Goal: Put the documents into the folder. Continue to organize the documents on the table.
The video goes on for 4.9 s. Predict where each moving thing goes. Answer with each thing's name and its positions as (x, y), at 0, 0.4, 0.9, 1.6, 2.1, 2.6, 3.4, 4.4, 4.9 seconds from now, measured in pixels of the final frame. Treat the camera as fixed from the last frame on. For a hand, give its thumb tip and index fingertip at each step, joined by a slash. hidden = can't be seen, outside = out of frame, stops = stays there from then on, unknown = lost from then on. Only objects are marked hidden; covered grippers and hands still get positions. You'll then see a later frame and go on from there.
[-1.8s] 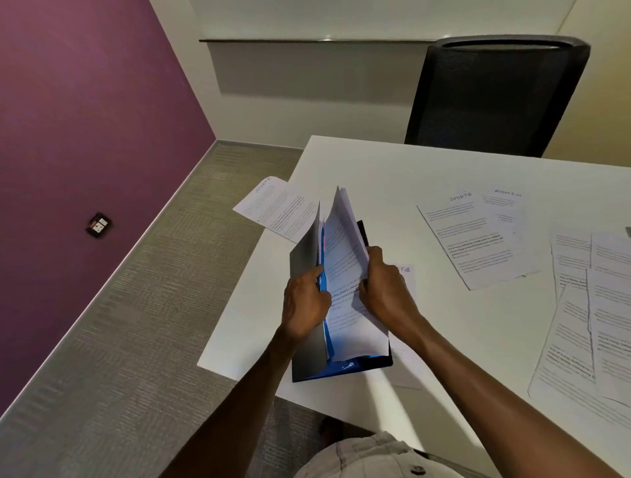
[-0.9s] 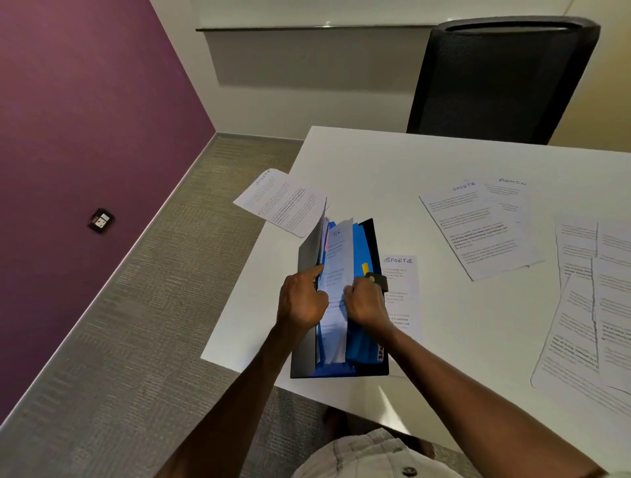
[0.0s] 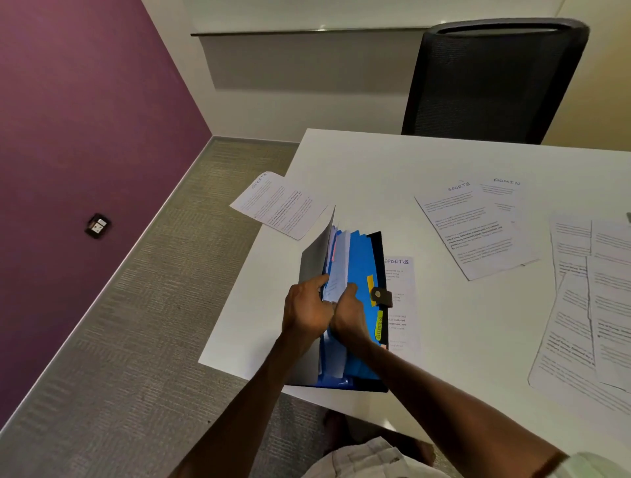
black expanding folder with blue dividers: (338, 310) (326, 313) (315, 312) (286, 317) (289, 318) (291, 306) stops
bundle of printed papers: (337, 281) (324, 293) (321, 306) hidden hidden hidden hidden hidden hidden
printed sheet marked ADMIN: (611, 321) (611, 321) (611, 321) (611, 321) (611, 321) (611, 321) (611, 321) (625, 329) outside
printed sheet marked ADMIN: (572, 353) (572, 353) (572, 353) (572, 353) (572, 353) (572, 353) (572, 353) (565, 341) (569, 342)
left hand: (332, 300)/(322, 271) (317, 301)/(307, 281) (311, 316)/(304, 295) (328, 328)/(325, 315) (335, 336)/(340, 313) (374, 325)/(376, 297) (508, 348)/(523, 329) (537, 330)/(515, 309) (565, 298)/(557, 308)
right hand: (340, 288)/(343, 287) (318, 302)/(332, 290) (349, 321)/(349, 333) (431, 346)/(427, 353) (410, 391)/(412, 361) (443, 380)/(452, 360) (575, 367)/(581, 360) outside outside

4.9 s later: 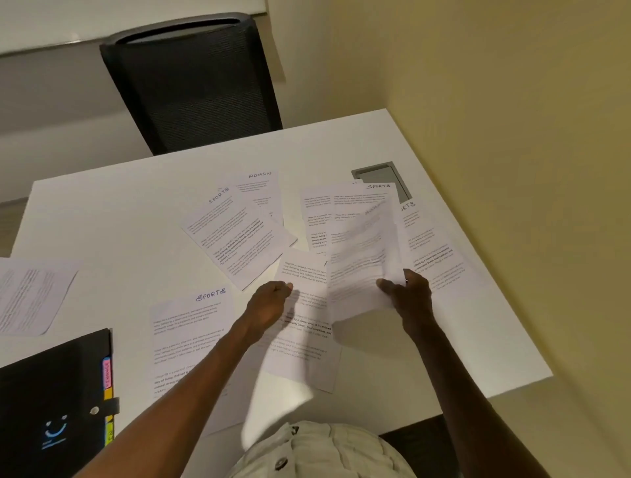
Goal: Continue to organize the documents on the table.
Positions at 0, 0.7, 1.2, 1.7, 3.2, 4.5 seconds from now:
printed sheet marked ADMIN: (363, 261) (257, 317) (247, 318) (230, 321) hidden hidden
printed sheet marked ADMIN: (306, 320) (313, 312) (312, 327) (308, 330) (270, 248) (231, 263)
printed sheet marked ADMIN: (318, 225) (318, 225) (318, 225) (318, 225) hidden (299, 253)
printed sheet marked SPORTS: (363, 202) (363, 202) (363, 202) (363, 202) (363, 202) (352, 260)
printed sheet marked SPORTS: (436, 254) (436, 254) (436, 254) (436, 254) (436, 254) (420, 278)
left hand: (290, 284)/(292, 293) (239, 314)/(234, 315) (234, 310)/(230, 304) (216, 317)/(212, 313) (257, 271)/(243, 258) (221, 275)/(205, 271)
right hand: (379, 281)/(388, 276) (331, 329)/(357, 319) (341, 328)/(330, 303) (323, 335)/(343, 301) (321, 258)/(324, 243) (355, 326)/(355, 316)

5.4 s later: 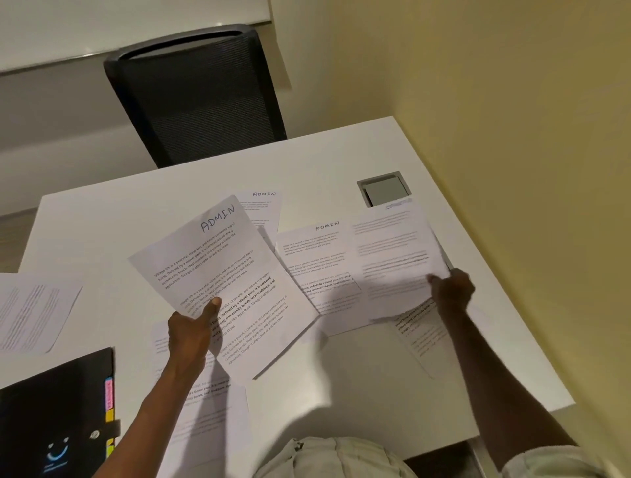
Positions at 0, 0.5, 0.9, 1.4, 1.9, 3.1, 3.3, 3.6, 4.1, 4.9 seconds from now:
printed sheet marked ADMIN: (229, 288) (224, 294) (199, 304) (209, 323) (212, 321) hidden hidden hidden hidden hidden
printed sheet marked ADMIN: (320, 278) (317, 278) (316, 325) (315, 332) (327, 283) (283, 325) (282, 327) (273, 318) (196, 332) (163, 290)
printed sheet marked SPORTS: (397, 258) (430, 254) stops
printed sheet marked SPORTS: (200, 301) (200, 301) (200, 301) (200, 301) (200, 301) (200, 301) (200, 301) (200, 301) (200, 301) (201, 226)
left hand: (219, 298)/(204, 295) (212, 303)/(199, 298) (188, 314)/(174, 309) (192, 331)/(179, 327) (192, 326)/(183, 323) (269, 326)/(254, 310) (271, 329)/(257, 316) (261, 326)/(251, 314) (173, 338)/(168, 345) (156, 300)/(139, 317)
right hand: (426, 280)/(444, 279) (337, 310)/(343, 287) (322, 365)/(324, 352) (336, 349)/(368, 323) (360, 289)/(362, 283) (316, 319)/(326, 295) (314, 321)/(323, 300) (311, 320)/(314, 302) (275, 299)/(276, 285) (275, 252)/(278, 253)

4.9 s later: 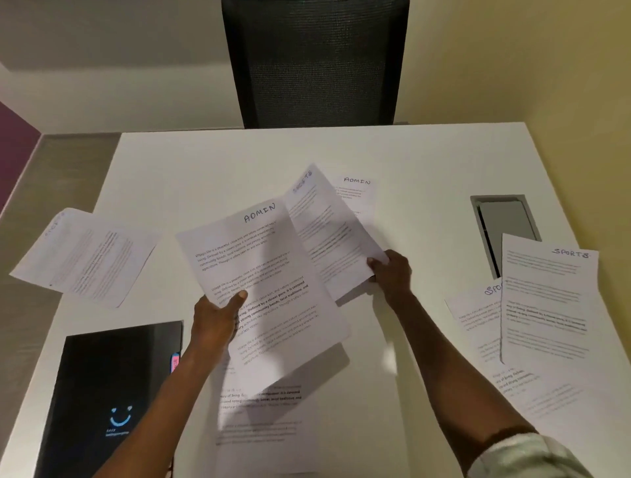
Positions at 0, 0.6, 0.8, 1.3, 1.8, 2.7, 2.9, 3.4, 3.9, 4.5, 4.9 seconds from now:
printed sheet marked ADMIN: (264, 291) (248, 295) (242, 293) (238, 302) (238, 302) hidden hidden hidden hidden hidden hidden
printed sheet marked ADMIN: (357, 204) (357, 204) (312, 239) (308, 249) (341, 203) (379, 332) (388, 293) (388, 324) (392, 338) (400, 315) (400, 330)
printed sheet marked SPORTS: (330, 233) (414, 238) stops
left hand: (245, 292)/(229, 310) (234, 296)/(217, 314) (223, 298)/(211, 310) (221, 306)/(209, 323) (220, 309)/(214, 309) (336, 323)/(350, 325) (388, 336)/(374, 314) (392, 368)/(372, 343) (394, 368)/(387, 351) (408, 372)/(386, 345) (389, 379)/(377, 361)
right hand: (371, 262)/(374, 263) (351, 263)/(358, 240) (330, 282)/(323, 273) (325, 284)/(357, 263) (368, 249)/(382, 248) (419, 353)/(425, 324) (458, 336)/(466, 310) (447, 365)/(450, 341) (446, 361)/(449, 347) (467, 365)/(474, 339) (444, 382)/(448, 356)

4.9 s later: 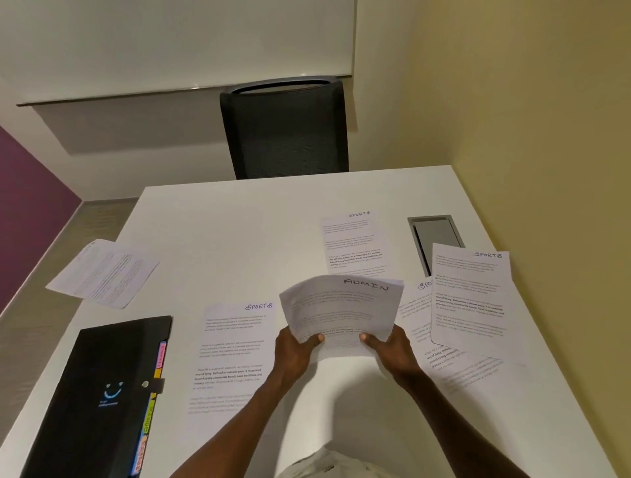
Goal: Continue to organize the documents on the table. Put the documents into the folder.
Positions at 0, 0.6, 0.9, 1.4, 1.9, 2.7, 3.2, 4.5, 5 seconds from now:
black expanding folder with blue dividers: (102, 391) (102, 391) (102, 391) (103, 399) (101, 400) (79, 399) (67, 400) (96, 398) (95, 395)
printed sheet marked ADMIN: (342, 313) (277, 313) (250, 329) (234, 337) (233, 339) (147, 333) (93, 377) (81, 397) (91, 397)
left hand: (321, 337)/(313, 325) (243, 338)/(235, 330) (121, 393)/(107, 382) (159, 399)/(126, 372) (151, 392)/(143, 366) (93, 379)/(59, 341) (68, 370)/(35, 334) (76, 370)/(41, 340) (87, 370)/(63, 334)
right hand: (363, 336)/(367, 318) (295, 327)/(306, 304) (264, 342)/(279, 321) (243, 355)/(260, 335) (242, 355)/(259, 334) (169, 347)/(179, 331) (108, 375)/(121, 348) (166, 367)/(167, 361) (161, 364)/(160, 366)

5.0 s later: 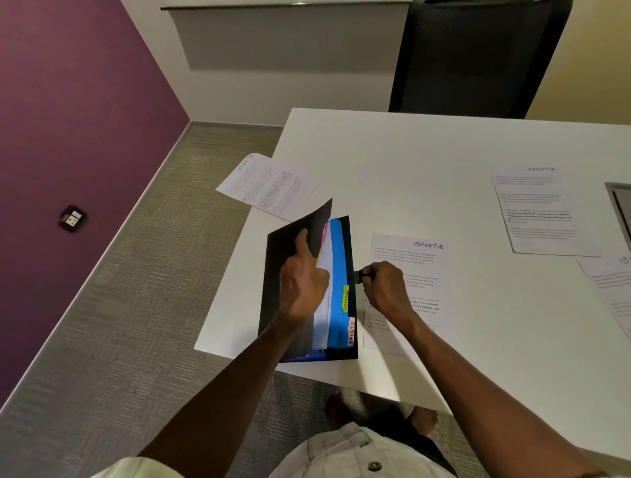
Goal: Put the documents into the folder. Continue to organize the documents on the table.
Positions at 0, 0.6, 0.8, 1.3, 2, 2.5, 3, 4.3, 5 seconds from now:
black expanding folder with blue dividers: (310, 291) (294, 295) (296, 294) (291, 296) stops
printed sheet marked SPORTS: (267, 187) (267, 187) (267, 187) (267, 187) (264, 155) (358, 170) (418, 215) (357, 260) (417, 246)
printed sheet marked SPORTS: (408, 294) (408, 294) (408, 294) (408, 294) (408, 294) (408, 294) (408, 294) (451, 293) (478, 247)
left hand: (317, 266)/(299, 230) (303, 284)/(294, 272) (281, 271)/(272, 261) (256, 201)/(237, 211) (255, 168)/(258, 177) (323, 182)/(328, 184) (405, 215)/(398, 207) (345, 266)/(342, 259) (426, 246)/(430, 239)
right hand: (370, 277)/(364, 279) (348, 301)/(349, 306) (339, 285)/(339, 287) (306, 252)/(305, 239) (334, 229)/(330, 230) (391, 207)/(417, 181) (471, 251)/(461, 239) (469, 304)/(503, 287) (529, 251)/(532, 239)

